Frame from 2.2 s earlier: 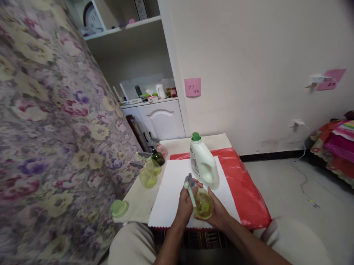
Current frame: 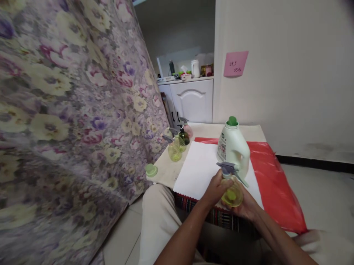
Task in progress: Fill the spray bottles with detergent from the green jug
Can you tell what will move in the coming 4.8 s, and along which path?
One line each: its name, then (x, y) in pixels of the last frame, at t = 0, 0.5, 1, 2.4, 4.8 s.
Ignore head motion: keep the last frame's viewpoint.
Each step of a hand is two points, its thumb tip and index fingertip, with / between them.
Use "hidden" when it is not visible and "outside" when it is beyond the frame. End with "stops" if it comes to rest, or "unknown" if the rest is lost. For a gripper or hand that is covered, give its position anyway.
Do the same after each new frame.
round yellow spray bottle with grey and green sprayer: (232, 192) (222, 178) (218, 179) (227, 180) (258, 136)
left hand: (233, 182)/(232, 174) (229, 185)/(223, 166) (224, 190)/(214, 167) (229, 179)/(227, 166) unknown
right hand: (229, 180)/(222, 190) (233, 178)/(226, 178) (228, 194)/(228, 177) (222, 189)/(228, 169) (255, 138)/(263, 134)

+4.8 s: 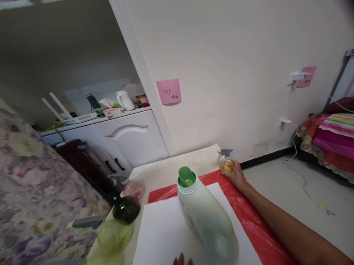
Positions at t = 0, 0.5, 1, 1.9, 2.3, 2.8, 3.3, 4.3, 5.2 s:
ribbed yellow-green spray bottle: (105, 255) (105, 255) (105, 255) (105, 255) (109, 260) outside outside outside outside
right hand: (225, 168)/(231, 160) (228, 174)/(236, 159) (256, 202)/(253, 196) outside outside outside outside unknown

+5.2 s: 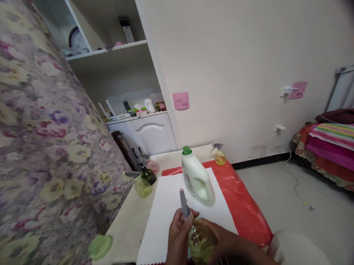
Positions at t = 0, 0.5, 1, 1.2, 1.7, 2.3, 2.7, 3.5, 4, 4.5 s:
ribbed yellow-green spray bottle: (201, 239) (201, 242) (200, 238) (200, 236) (200, 235) (202, 230) (204, 222) (190, 212) (187, 214) (187, 213)
grey spray head with peach trigger: (185, 205) (182, 209) (176, 202) (168, 195) (155, 194) (155, 194) (145, 193) (157, 196) (163, 196) (162, 196)
left hand: (191, 216)/(194, 213) (192, 217)/(192, 211) (186, 209)/(187, 204) (177, 201)/(177, 193) (162, 200)/(160, 192) (164, 198)/(161, 190) (150, 198)/(149, 190) (157, 204)/(155, 203) (160, 201)/(158, 201) unknown
right hand: outside/(192, 227) outside/(193, 226) outside/(194, 229) outside/(194, 225) (210, 264)/(195, 222) (209, 258)/(198, 215) (206, 245)/(202, 207) (186, 227)/(192, 200) (183, 227)/(190, 202) (182, 227)/(190, 201)

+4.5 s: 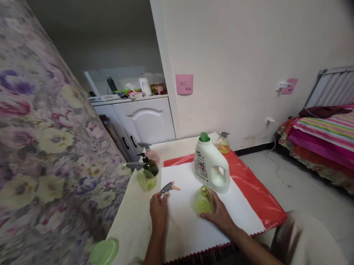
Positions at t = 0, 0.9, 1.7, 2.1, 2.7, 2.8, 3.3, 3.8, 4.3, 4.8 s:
ribbed yellow-green spray bottle: (204, 202) (197, 202) (197, 201) (197, 199) (195, 205) (195, 207) (195, 207) (195, 208) (194, 207) (194, 205)
pale green detergent jug: (211, 164) (211, 164) (211, 164) (210, 165) (241, 181) (248, 190) (256, 206) (260, 211) (258, 208) (256, 201)
right hand: (201, 216)/(206, 190) (211, 218)/(214, 190) (222, 172)/(221, 167) (216, 165)/(220, 170) (247, 175)/(257, 181) (253, 181)/(260, 185) (251, 202)/(251, 191) (248, 207)/(235, 188) (244, 202)/(231, 184) (246, 199)/(234, 187)

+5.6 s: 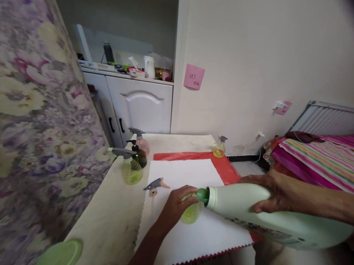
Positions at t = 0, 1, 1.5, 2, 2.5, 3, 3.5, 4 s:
right hand: (258, 211)/(244, 194) (257, 211)/(242, 190) (257, 211)/(239, 188) (258, 211)/(241, 189) (254, 212)/(239, 189) (256, 212)/(240, 188) (256, 212)/(240, 189) (257, 213)/(241, 193)

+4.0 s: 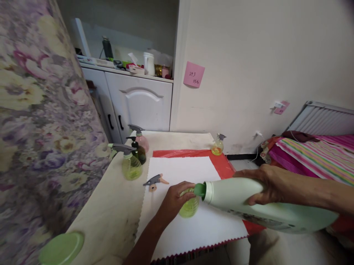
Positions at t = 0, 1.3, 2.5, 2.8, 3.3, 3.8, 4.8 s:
pale green detergent jug: (262, 203) (262, 203) (262, 203) (262, 203) (262, 203) (263, 204) (254, 213)
right hand: (251, 204)/(237, 187) (249, 205)/(236, 183) (250, 204)/(236, 181) (250, 204)/(236, 182) (251, 204)/(240, 188) (252, 204)/(241, 189) (248, 213)/(234, 191)

